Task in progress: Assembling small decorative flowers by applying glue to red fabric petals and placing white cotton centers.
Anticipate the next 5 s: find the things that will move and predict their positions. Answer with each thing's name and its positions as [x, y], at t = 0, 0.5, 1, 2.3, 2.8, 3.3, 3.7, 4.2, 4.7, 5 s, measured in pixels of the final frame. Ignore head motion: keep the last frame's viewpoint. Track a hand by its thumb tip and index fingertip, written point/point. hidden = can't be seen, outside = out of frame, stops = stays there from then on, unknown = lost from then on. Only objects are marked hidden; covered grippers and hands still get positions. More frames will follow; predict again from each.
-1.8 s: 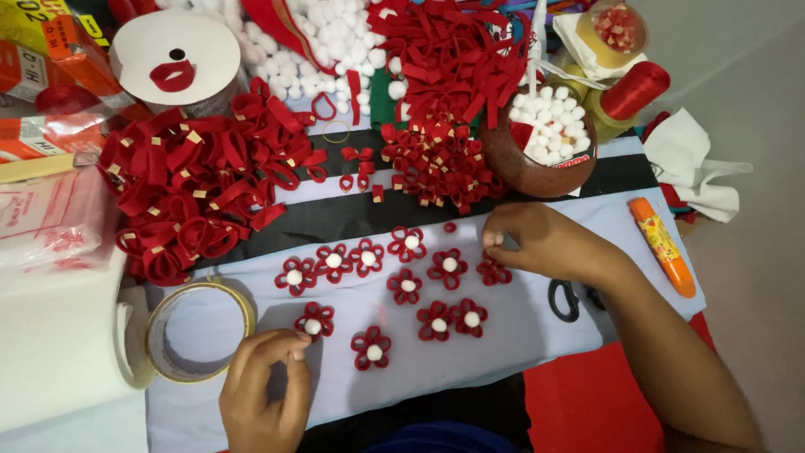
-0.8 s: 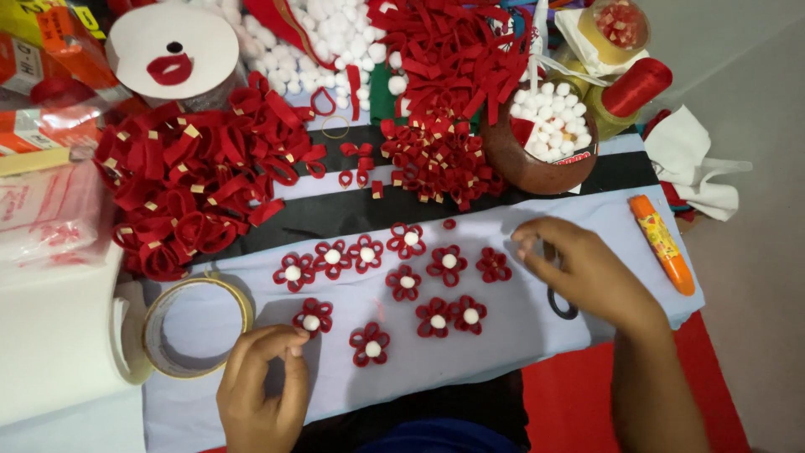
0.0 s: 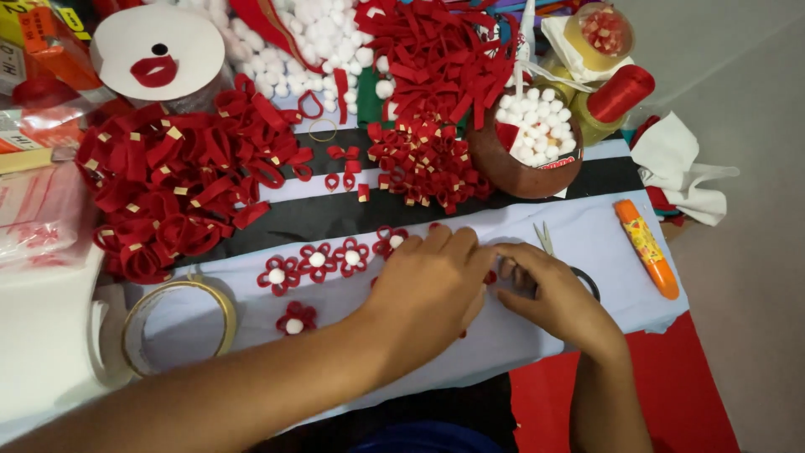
white cotton ball: hidden hidden hidden hidden hidden hidden hidden [533, 229] [479, 269] [481, 267]
left hand: [469, 286]/[478, 262] [467, 272]/[469, 260] [463, 277]/[467, 262] [195, 369]/[197, 377] [192, 356]/[196, 367] [192, 354]/[198, 368] [192, 355]/[197, 367] stops
right hand: [497, 293]/[479, 249] [494, 288]/[486, 257] [493, 284]/[486, 255] [561, 161]/[548, 153] [531, 160]/[525, 146] [529, 155]/[520, 159] [533, 158]/[520, 162] [535, 235]/[538, 223] [477, 275]/[475, 263] [478, 274]/[476, 261]

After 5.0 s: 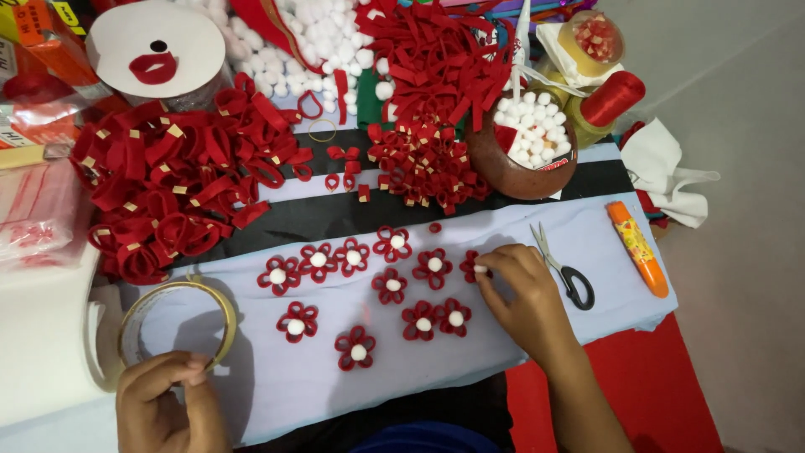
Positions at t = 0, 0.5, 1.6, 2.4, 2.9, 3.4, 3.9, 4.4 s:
left hand: [194, 364]/[196, 372] [193, 362]/[194, 371] [194, 364]/[205, 363] [194, 368]/[208, 363] stops
right hand: [477, 275]/[476, 263] [491, 285]/[487, 265] [544, 329]/[529, 325] [501, 338]/[493, 319] [498, 302]/[493, 295] [489, 300]/[486, 291] [507, 285]/[494, 280] [499, 287]/[477, 266]

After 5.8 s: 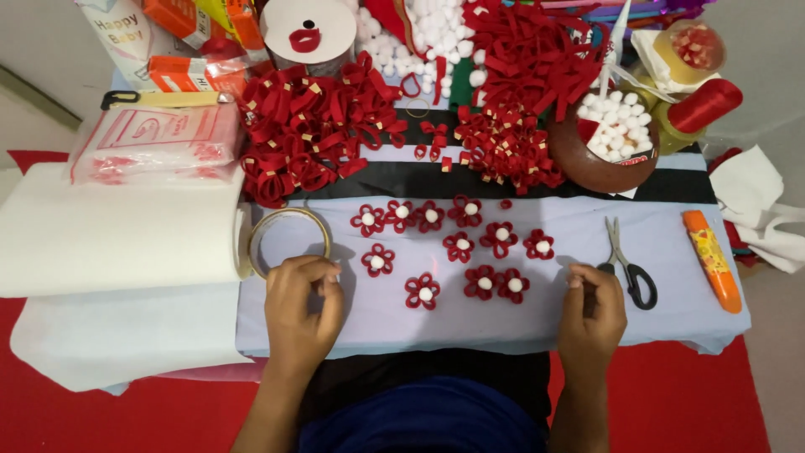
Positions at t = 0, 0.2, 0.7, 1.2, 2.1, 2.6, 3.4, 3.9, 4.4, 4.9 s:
right hand: [580, 281]/[573, 269] [575, 280]/[568, 268] [574, 280]/[559, 270] [571, 276]/[559, 267] [573, 275]/[561, 268] [571, 277]/[560, 267] [571, 277]/[559, 268] [574, 275]/[563, 264] [580, 267]/[569, 256] [543, 146]/[538, 143]

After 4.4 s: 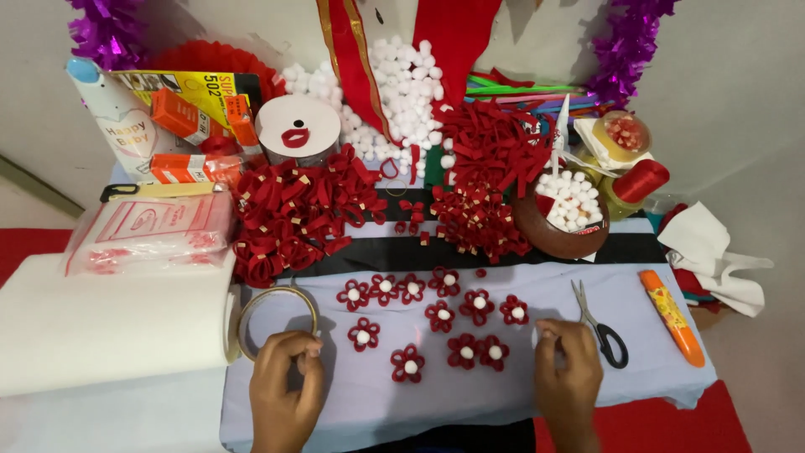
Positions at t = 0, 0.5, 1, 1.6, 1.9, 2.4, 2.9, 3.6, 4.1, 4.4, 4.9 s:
small red fabric petal: hidden hidden hidden hidden hidden hidden hidden [515, 234] [509, 276] stops
right hand: [551, 333]/[540, 323] [506, 224]/[502, 221] [487, 200]/[484, 187] [477, 206]/[480, 198] [475, 206]/[474, 202] [475, 207]/[472, 198] [472, 204]/[472, 204] [521, 237]/[519, 236] [514, 281]/[510, 278] stops

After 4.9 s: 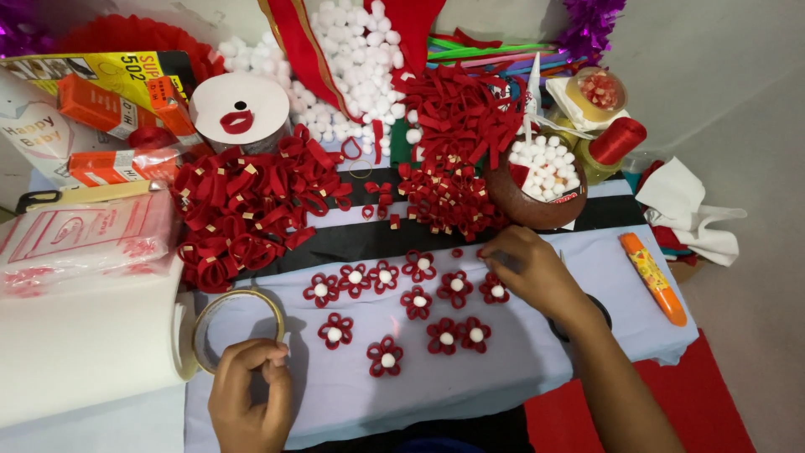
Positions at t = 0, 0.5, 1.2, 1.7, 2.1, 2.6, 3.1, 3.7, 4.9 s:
small red fabric petal: [457, 253] [457, 253] [499, 244] [494, 258] stops
right hand: [489, 262]/[480, 257] [476, 252]/[475, 249] [507, 249]/[502, 245] [498, 261]/[494, 260] [498, 262]/[491, 258] [506, 261]/[501, 257] [493, 263]/[491, 262] [506, 257]/[501, 255] [509, 255]/[486, 249]

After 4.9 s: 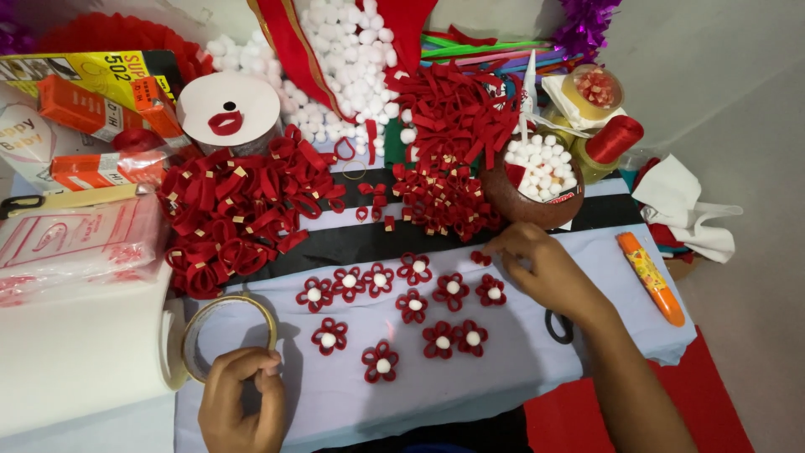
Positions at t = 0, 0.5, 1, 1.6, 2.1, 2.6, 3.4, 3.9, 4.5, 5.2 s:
small red fabric petal: hidden hidden hidden [467, 223] [512, 265] [521, 267] [520, 272] [504, 275] [499, 266] [499, 261]
left hand: [264, 367]/[276, 360] [264, 366]/[277, 364] [264, 367]/[278, 365] [263, 369]/[278, 366] [261, 369]/[274, 367] [257, 367]/[273, 364] [295, 382]/[310, 383] [485, 262]/[487, 262] [494, 239]/[481, 251] [495, 229]/[477, 244]
right hand: [506, 257]/[482, 251] [502, 225]/[484, 223] [483, 218]/[477, 208] [471, 231]/[468, 223] [514, 266]/[509, 268] [543, 259]/[532, 253] [524, 280]/[518, 275] [515, 280]/[506, 272] [514, 266]/[498, 261] [505, 268]/[499, 260]

